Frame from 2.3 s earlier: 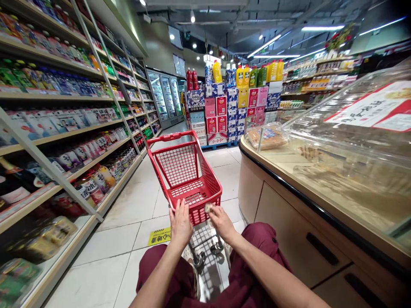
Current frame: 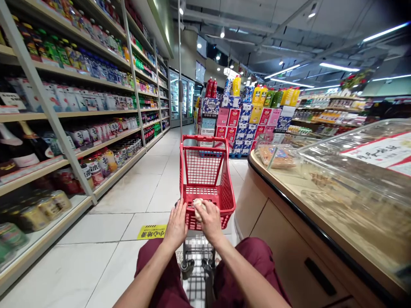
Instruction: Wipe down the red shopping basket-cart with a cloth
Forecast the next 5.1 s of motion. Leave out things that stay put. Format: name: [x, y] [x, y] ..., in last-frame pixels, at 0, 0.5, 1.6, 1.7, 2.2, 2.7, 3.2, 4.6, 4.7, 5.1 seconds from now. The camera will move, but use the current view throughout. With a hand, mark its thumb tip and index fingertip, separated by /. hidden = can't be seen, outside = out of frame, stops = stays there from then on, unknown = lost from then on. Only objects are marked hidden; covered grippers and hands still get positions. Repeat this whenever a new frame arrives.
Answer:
small white cloth: [198, 204] [204, 203] [207, 203] [205, 202] [227, 199] [228, 199] [209, 200] [228, 199] [217, 199] [222, 198]
left hand: [182, 223]/[187, 203] [182, 225]/[187, 204] [193, 226]/[198, 206] [193, 227]/[199, 207] [187, 224]/[190, 204] [188, 225]/[193, 204] [192, 227]/[199, 207] [186, 224]/[188, 203] stops
right hand: [202, 213]/[197, 205] [209, 215]/[204, 204] [216, 213]/[212, 201] [214, 212]/[209, 201] [223, 211]/[219, 199] [224, 210]/[220, 198] [218, 211]/[214, 199] [221, 209]/[217, 197] [216, 209]/[213, 197] [221, 209]/[217, 197]

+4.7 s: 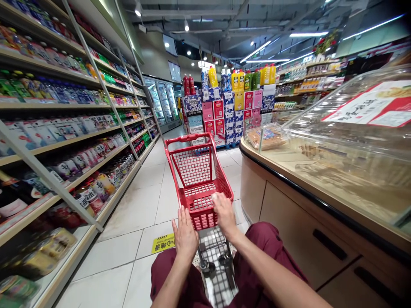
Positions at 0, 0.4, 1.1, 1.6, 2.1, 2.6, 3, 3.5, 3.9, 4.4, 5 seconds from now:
small white cloth: [215, 197] [220, 195] [212, 197] [226, 192] [208, 199] [198, 202] [203, 200] [225, 192] [224, 192] [211, 198] [224, 192]
left hand: [190, 231]/[187, 210] [190, 231]/[187, 210] [189, 230]/[188, 210] [196, 232]/[196, 210] [194, 229]/[194, 209] [196, 231]/[196, 209] [194, 230]/[193, 208] [192, 231]/[190, 209] [192, 231]/[191, 209] [192, 230]/[190, 210] [197, 224]/[196, 210]
right hand: [217, 208]/[211, 196] [221, 205]/[215, 195] [217, 209]/[208, 198] [225, 205]/[220, 193] [216, 208]/[209, 197] [211, 211]/[203, 201] [216, 210]/[207, 201] [222, 205]/[215, 194] [221, 206]/[215, 194] [217, 209]/[211, 198] [230, 202]/[222, 191]

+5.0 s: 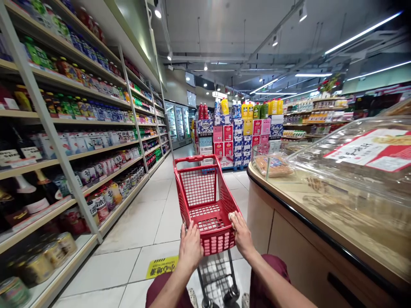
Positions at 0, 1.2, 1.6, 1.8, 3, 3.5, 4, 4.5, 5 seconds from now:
red shopping basket-cart: [207, 205] [191, 215] [189, 217] [193, 217] [189, 220] [188, 222] [189, 219] [191, 221] [188, 221]
small white cloth: [231, 216] [240, 213] [243, 212] [222, 212] [205, 215] [231, 215] [211, 213] [210, 215] [245, 209]
left hand: [203, 244]/[203, 229] [182, 235]/[182, 213] [187, 237]/[185, 216] [184, 239]/[183, 216] [169, 243]/[173, 219] [162, 241]/[166, 218] [165, 243]/[167, 217] [168, 246]/[171, 219] [170, 243]/[171, 217]
right hand: [237, 226]/[230, 214] [236, 224]/[228, 211] [240, 225]/[233, 210] [236, 227]/[228, 214] [215, 225]/[206, 215] [227, 224]/[219, 211] [217, 225]/[210, 212] [222, 226]/[212, 214] [244, 223]/[238, 209]

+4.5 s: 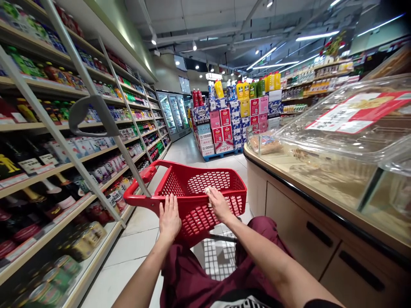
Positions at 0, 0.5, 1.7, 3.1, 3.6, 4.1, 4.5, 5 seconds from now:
small white cloth: [208, 191] [238, 183] [175, 194] [229, 188] [230, 185] [243, 185] [243, 185] [227, 188]
left hand: [176, 216]/[176, 197] [177, 214]/[175, 195] [150, 219]/[151, 199] [186, 212]/[185, 195] [193, 213]/[191, 196] stops
right hand: [219, 199]/[210, 190] [237, 194]/[233, 184] [179, 205]/[172, 195] [236, 197]/[230, 187] [237, 196]/[230, 186] [244, 197]/[238, 185] [245, 198]/[240, 186] [236, 200]/[228, 190]

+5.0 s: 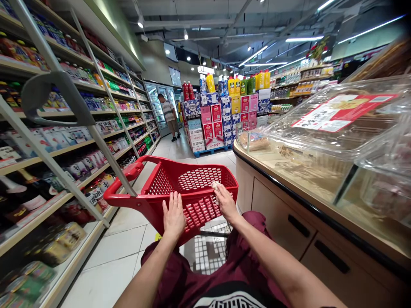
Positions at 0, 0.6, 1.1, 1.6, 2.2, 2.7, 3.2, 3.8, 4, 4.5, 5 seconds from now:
small white cloth: [215, 186] [215, 186] [228, 191] [207, 188] [230, 184] [213, 187] [207, 187] [218, 183] [195, 187] [191, 189] [190, 187]
left hand: [180, 213]/[179, 195] [181, 213]/[179, 195] [181, 214]/[180, 196] [181, 214]/[180, 196] [183, 214]/[180, 196] [181, 211]/[180, 195] [184, 212]/[183, 195] [177, 211]/[176, 193] [174, 211]/[174, 194] [163, 212]/[159, 194] [162, 211]/[157, 193]
right hand: [224, 197]/[216, 188] [218, 195]/[215, 184] [230, 198]/[229, 186] [216, 196]/[209, 188] [231, 193]/[226, 183] [222, 197]/[215, 187] [216, 197]/[209, 189] [220, 194]/[214, 183] [204, 199]/[196, 190] [195, 201]/[188, 193] [193, 197]/[186, 189]

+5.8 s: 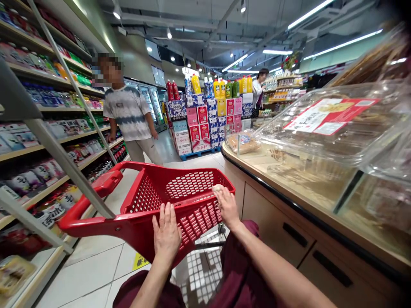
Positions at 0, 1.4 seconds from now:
small white cloth: [216, 189] [191, 214]
right hand: [218, 202]/[211, 192] [195, 225]/[187, 216]

